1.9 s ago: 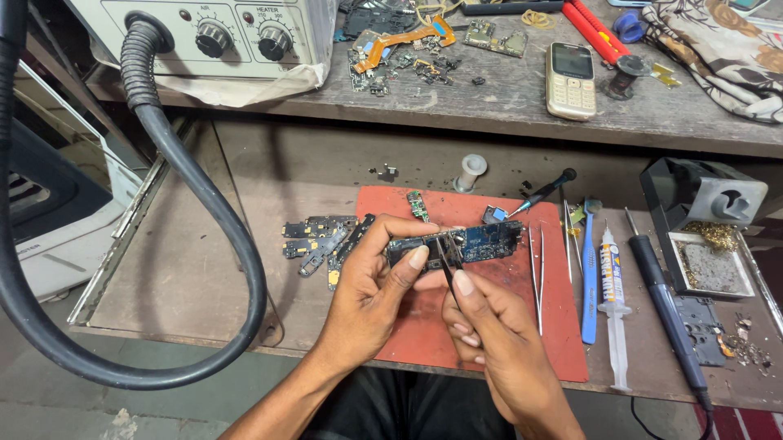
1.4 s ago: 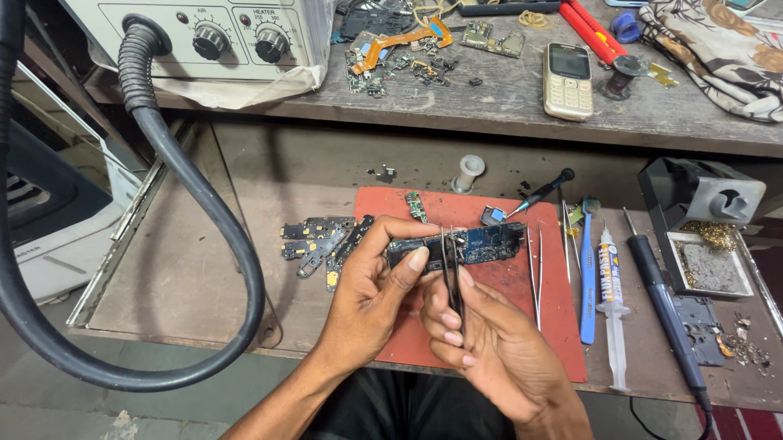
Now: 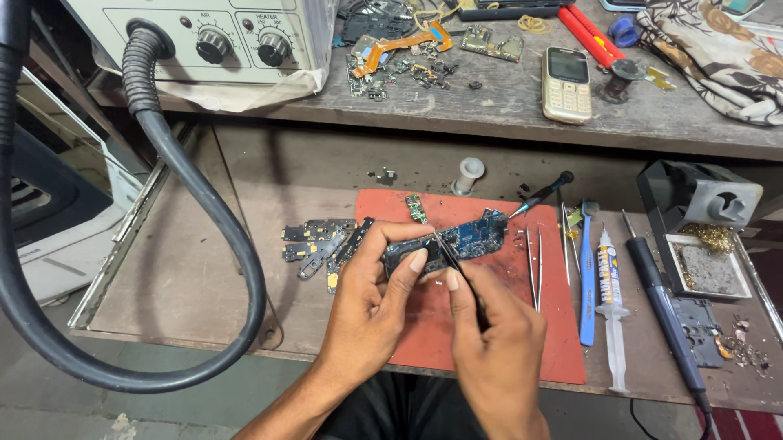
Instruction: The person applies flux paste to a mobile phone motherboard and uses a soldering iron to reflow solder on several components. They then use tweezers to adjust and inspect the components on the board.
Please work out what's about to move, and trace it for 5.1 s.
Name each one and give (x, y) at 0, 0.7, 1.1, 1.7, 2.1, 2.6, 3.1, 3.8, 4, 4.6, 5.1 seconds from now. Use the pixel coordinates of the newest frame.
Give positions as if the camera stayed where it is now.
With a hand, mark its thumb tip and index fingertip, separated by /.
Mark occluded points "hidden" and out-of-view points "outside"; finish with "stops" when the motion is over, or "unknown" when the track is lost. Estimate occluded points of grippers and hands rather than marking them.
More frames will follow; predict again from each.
blue phone motherboard: (447, 244) (466, 250) (467, 257) (464, 254) (455, 249) (455, 245) (461, 258) (459, 267) (461, 267) (457, 255) (451, 255)
dark-handled metal tweezers: (461, 276) (459, 283) (460, 284) (470, 269) (466, 263) (470, 262) (452, 303) (453, 297) (452, 295) (458, 270) (457, 268)
left hand: (422, 256)/(429, 235) (429, 258)/(441, 238) (427, 262)/(441, 241) (434, 260)/(442, 241) (431, 259)/(435, 236) (426, 255)/(431, 234) (420, 264)/(431, 239) (420, 268)/(433, 240) (423, 270)/(439, 239) (430, 263)/(448, 236) (427, 263)/(442, 241)
right hand: (454, 279)/(449, 276) (472, 279)/(455, 307) (473, 283)/(465, 316) (470, 274)/(474, 280) (465, 268)/(476, 280) (462, 269)/(475, 270) (472, 287)/(435, 318) (465, 286)/(451, 322) (467, 287)/(460, 331) (457, 275)/(466, 286) (453, 275)/(470, 275)

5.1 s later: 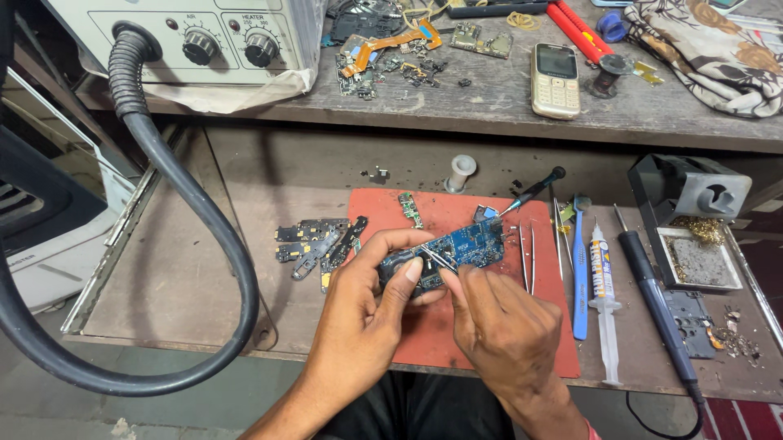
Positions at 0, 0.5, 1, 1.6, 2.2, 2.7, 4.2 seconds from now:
blue phone motherboard: (443, 255) (432, 257) (424, 257) (425, 247) (428, 253) (436, 261) (441, 261)
dark-handled metal tweezers: (449, 268) (440, 266) (432, 277) (436, 277) (476, 323) (469, 323) (463, 313)
left hand: (418, 264)/(434, 241) (407, 258)/(430, 241) (399, 243)/(420, 231) (389, 232)/(411, 225) (386, 232)/(414, 228) (394, 236)/(421, 235) (406, 232)/(428, 233)
right hand: (446, 275)/(463, 274) (439, 275)/(458, 278) (429, 284)/(454, 294) (434, 286)/(453, 287) (483, 289)/(453, 333) (473, 290)/(452, 345) (472, 296)/(461, 331)

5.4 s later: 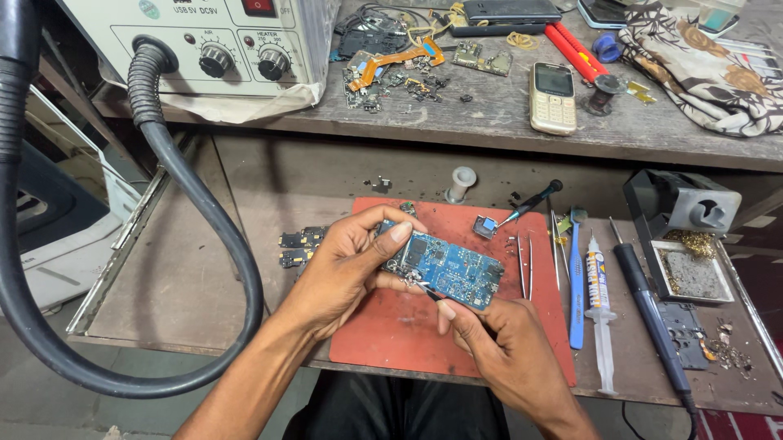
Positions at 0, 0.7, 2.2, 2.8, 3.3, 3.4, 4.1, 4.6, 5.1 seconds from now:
blue phone motherboard: (442, 265) (443, 257) (453, 248) (460, 252) (465, 247) (463, 246) (451, 251) (445, 246) (458, 246)
dark-handled metal tweezers: (455, 308) (468, 317) (461, 298) (468, 313) (471, 304) (468, 292) (460, 286) (457, 286) (473, 323)
left hand: (401, 226)/(421, 235) (403, 224)/(424, 225) (416, 227)/(435, 224) (421, 234)/(441, 228) (423, 232)/(444, 226) (423, 232)/(443, 227) (417, 234)/(434, 234) (415, 232)/(429, 227) (419, 229)/(438, 227)
right hand: (449, 308)/(452, 338) (472, 295)/(455, 337) (469, 301)/(455, 330) (480, 293)/(461, 329) (481, 289)/(466, 325) (478, 291)/(463, 325) (461, 295)/(473, 294) (457, 297)/(471, 290) (480, 293)/(458, 327)

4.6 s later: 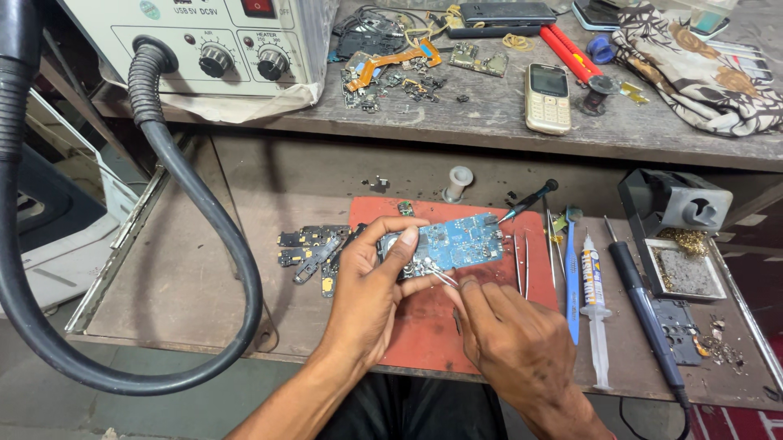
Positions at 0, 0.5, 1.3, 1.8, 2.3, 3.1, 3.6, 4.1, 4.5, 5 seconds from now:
blue phone motherboard: (442, 246) (454, 245) (469, 250) (463, 247) (461, 235) (450, 245) (444, 244) (446, 243) (446, 242) (449, 236)
dark-handled metal tweezers: (454, 285) (470, 322) (466, 294) (467, 285) (463, 280) (462, 308) (460, 304) (459, 298) stops
left hand: (412, 232)/(426, 227) (415, 228)/(434, 226) (429, 238)/(448, 230) (423, 238)/(446, 227) (418, 229)/(441, 215) (409, 237)/(430, 228) (404, 237)/(422, 227) (403, 241)/(426, 227) (397, 237)/(424, 228) (399, 245)/(425, 219)
right hand: (454, 296)/(467, 288) (477, 292)/(455, 326) (472, 293)/(462, 331) (463, 289)/(484, 304) (472, 279)/(453, 308) (467, 280)/(454, 311) (462, 279)/(454, 307) (463, 276)/(452, 305) (463, 272)/(451, 302) (466, 269)/(454, 302)

